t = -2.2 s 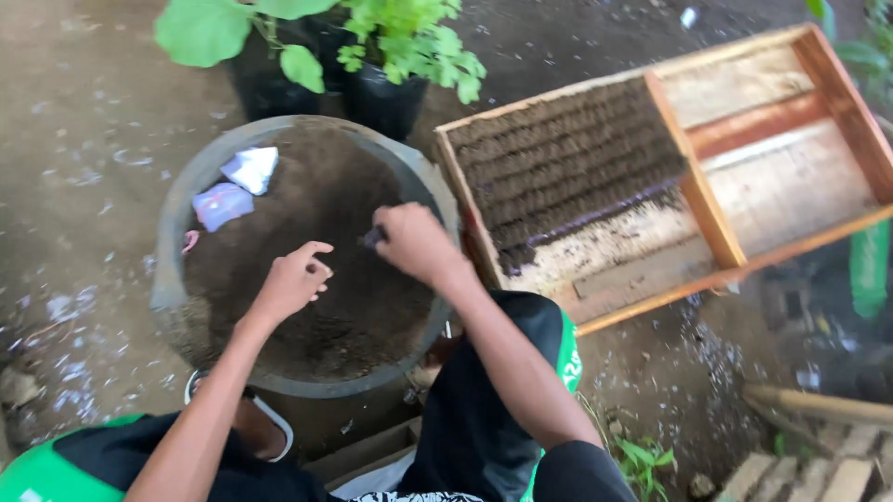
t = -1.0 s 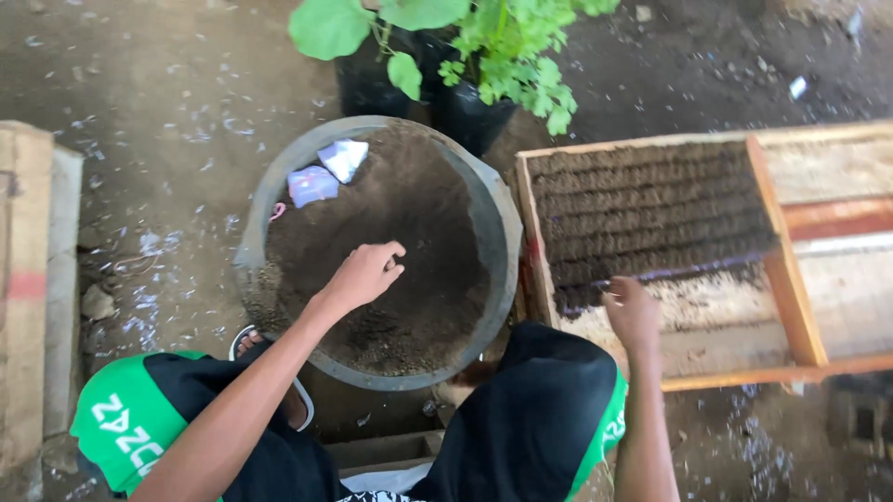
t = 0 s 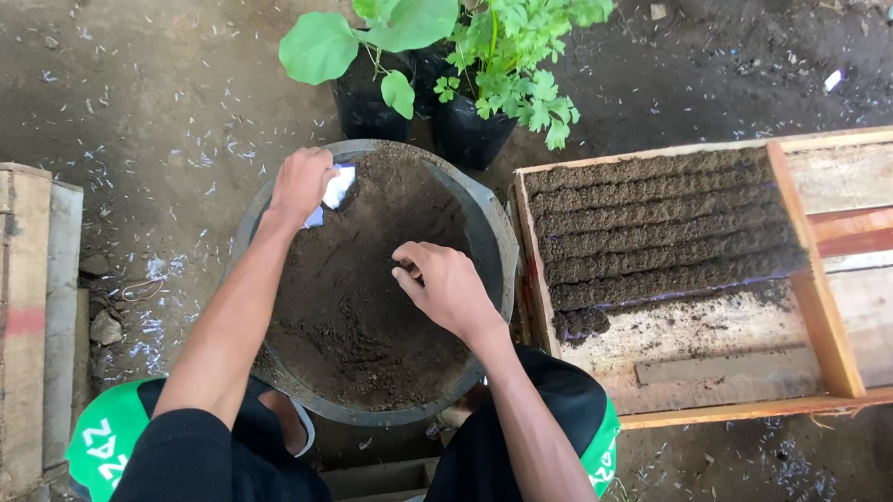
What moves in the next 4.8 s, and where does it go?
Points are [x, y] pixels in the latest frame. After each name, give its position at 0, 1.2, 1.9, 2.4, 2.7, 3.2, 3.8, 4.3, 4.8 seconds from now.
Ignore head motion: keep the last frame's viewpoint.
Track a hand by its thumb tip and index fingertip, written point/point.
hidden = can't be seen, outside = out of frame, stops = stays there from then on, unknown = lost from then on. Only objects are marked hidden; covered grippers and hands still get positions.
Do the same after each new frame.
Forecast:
small purple-tinted plastic seedling bag: hidden [375, 271] [358, 270] [363, 243] [363, 248] [370, 248] [364, 247] [370, 241] [377, 258]
left hand: [335, 174]/[324, 177] [367, 265]/[364, 285] [363, 253]/[359, 268] [361, 258]/[352, 269] [363, 261]/[354, 272] [358, 259]/[351, 263] [355, 245]/[358, 248] [357, 242]/[358, 246] [365, 255]/[369, 257]
right hand: [404, 271]/[397, 266] [375, 262]/[385, 283] [361, 277]/[361, 273] [371, 261]/[370, 263] [378, 259]/[383, 260] [377, 265]/[383, 262] [407, 238]/[412, 231] [346, 310]/[376, 285] [385, 321]/[384, 304]

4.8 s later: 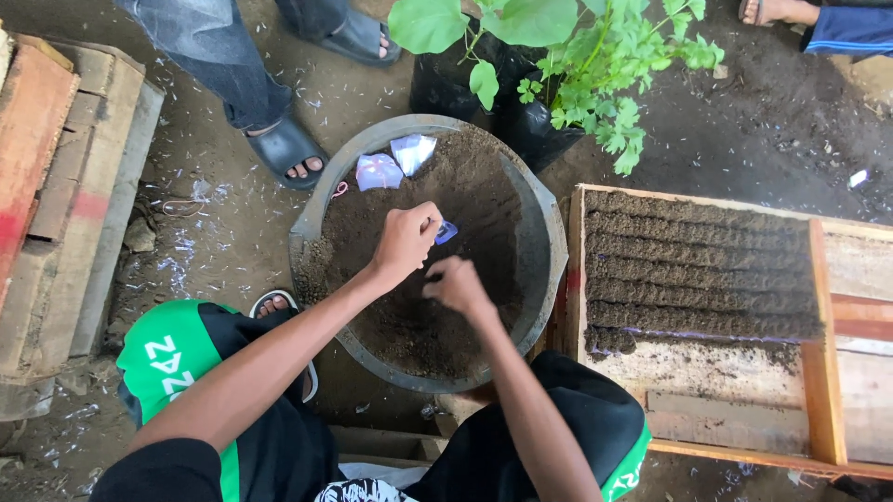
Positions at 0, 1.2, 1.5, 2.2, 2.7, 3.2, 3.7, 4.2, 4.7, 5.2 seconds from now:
left hand: [434, 225]/[437, 229] [440, 230]/[445, 221] [441, 223]/[444, 217] [457, 264]/[451, 257] [454, 236]/[453, 222] [453, 238]/[449, 229] [447, 255]/[445, 247] [453, 250]/[441, 249] [447, 223]/[452, 206] [428, 241]/[430, 219]
right hand: [424, 293]/[426, 277] [459, 252]/[454, 235] [455, 246]/[452, 241] [447, 234]/[449, 230] [374, 324]/[360, 284] [404, 316]/[399, 299] [460, 234]/[454, 230] [478, 220]/[467, 209] [379, 316]/[396, 283] [433, 290]/[430, 275]

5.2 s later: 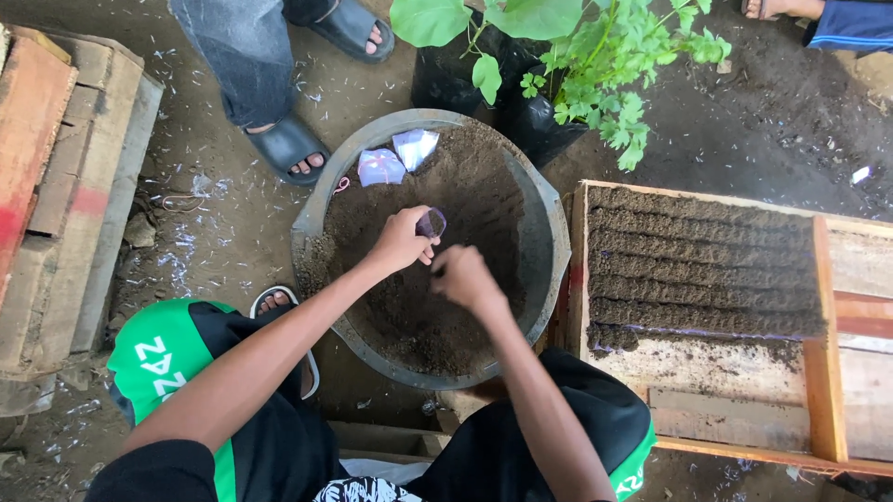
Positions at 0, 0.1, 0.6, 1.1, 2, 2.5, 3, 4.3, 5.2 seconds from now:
small purple-tinted plastic seedling bag: [431, 223] [431, 229] [432, 233] [422, 212] [436, 234] [441, 246] [480, 251] [644, 338] [644, 338]
left hand: [431, 237]/[433, 215] [428, 243]/[435, 223] [434, 244]/[436, 223] [425, 222]/[419, 198] [436, 247]/[441, 229] [436, 250]/[452, 233] [438, 252]/[449, 231] [445, 249]/[452, 240] [451, 265]/[457, 257]
right hand: [436, 286]/[433, 271] [451, 265]/[448, 251] [462, 228]/[454, 213] [382, 319]/[385, 289] [458, 239]/[451, 212] [442, 261]/[437, 234] [482, 260]/[484, 247] [669, 310]/[672, 301] [425, 151]/[426, 133]

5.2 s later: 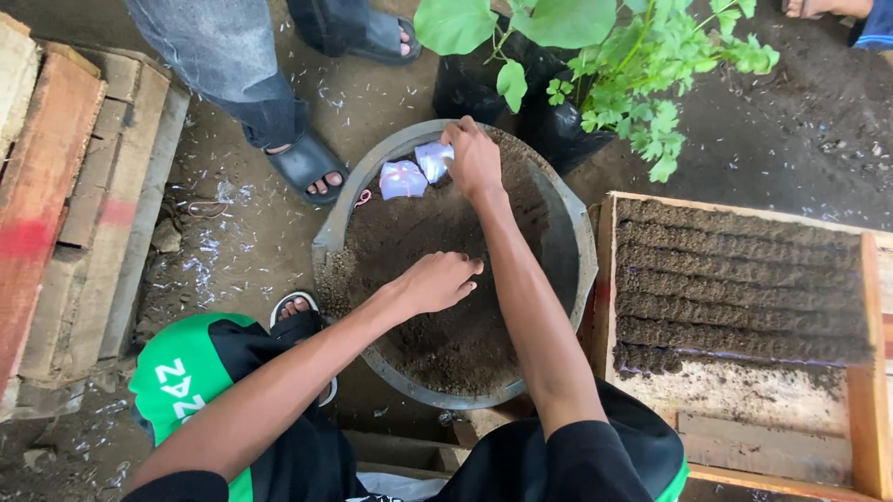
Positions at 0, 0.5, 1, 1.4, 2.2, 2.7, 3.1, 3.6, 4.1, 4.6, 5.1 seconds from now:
small translucent plastic seedling bag: hidden [468, 160] [509, 232] [503, 248] [492, 239] [492, 238] [490, 240] [492, 238] [486, 250] [489, 239] [488, 235]
flat shiny bluish plastic bag: hidden hidden [471, 234] [498, 265] [472, 255] [471, 253] [472, 254] [465, 254] [451, 248] stops
left hand: [471, 283]/[477, 274] [463, 243]/[467, 241] [465, 228]/[464, 223] [481, 233]/[484, 221] [482, 226]/[484, 240] [480, 224]/[480, 245] [480, 227]/[480, 247] [480, 228]/[468, 226] [490, 242]/[488, 241] [485, 238]/[485, 244] [482, 235]/[483, 238]
right hand: [446, 163]/[447, 145] [489, 157]/[480, 163] [518, 230]/[516, 234] [512, 249]/[508, 258] [491, 239]/[495, 266] [486, 238]/[492, 272] [486, 234]/[493, 264] [492, 239]/[502, 259] [483, 247]/[505, 271] [481, 248]/[483, 257] [483, 251]/[492, 246]

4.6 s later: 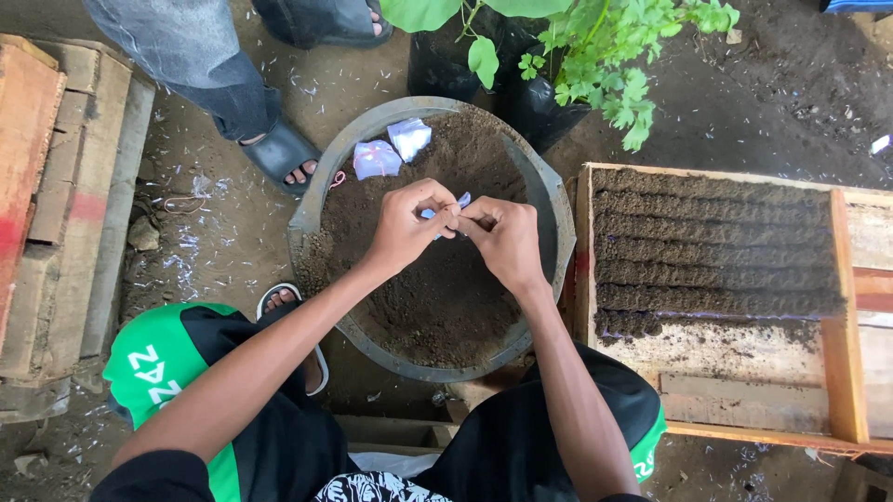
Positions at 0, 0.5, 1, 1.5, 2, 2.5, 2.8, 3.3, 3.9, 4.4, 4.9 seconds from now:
small translucent plastic seedling bag: [460, 206] [460, 203] [458, 196] [457, 200] [452, 206] [439, 212] [432, 247] [434, 258] [446, 278] [444, 255] [455, 246]
flat shiny bluish plastic bag: [428, 213] [431, 217] [434, 231] [434, 230] [433, 229] [433, 228] stops
left hand: [457, 206]/[458, 212] [454, 204]/[455, 207] [450, 201]/[450, 205] [446, 218]/[440, 231] [444, 211]/[438, 219] [427, 214]/[427, 220] [418, 235]/[429, 230] [426, 243]/[420, 255] [439, 269]/[441, 268] [441, 254]/[443, 257] [448, 250]/[457, 218]
right hand: [454, 216]/[456, 224] [457, 219]/[465, 214] [457, 207]/[455, 208] [472, 210]/[479, 213] [465, 214]/[473, 215] [457, 261]/[464, 253] [408, 310]/[451, 293] [436, 318]/[438, 292] [456, 277]/[455, 270] [459, 260]/[460, 252] [466, 245]/[463, 236]

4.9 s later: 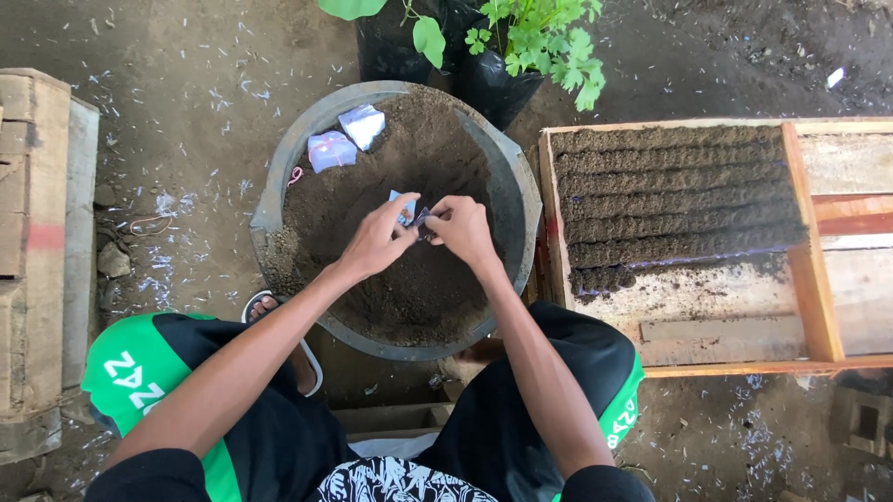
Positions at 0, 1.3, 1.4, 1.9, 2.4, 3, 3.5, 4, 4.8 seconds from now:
small translucent plastic seedling bag: [421, 224] [396, 232] [397, 231] [395, 228] [397, 224] [392, 229] [393, 236] [386, 222] [395, 247]
left hand: [415, 230]/[419, 197] [404, 228]/[407, 234] [403, 228]/[403, 232] [401, 224]/[399, 228] [397, 223]/[394, 219] [398, 228]/[400, 229] [415, 252]/[409, 247] [406, 234]/[401, 226] [404, 260]/[389, 266]
right hand: [432, 222]/[429, 215] [400, 230]/[400, 221] [400, 231]/[401, 225] [395, 233]/[401, 220] [393, 226]/[398, 214] [395, 227]/[397, 222] [396, 238]/[397, 235] [393, 262]/[400, 249] [412, 249]/[406, 243]

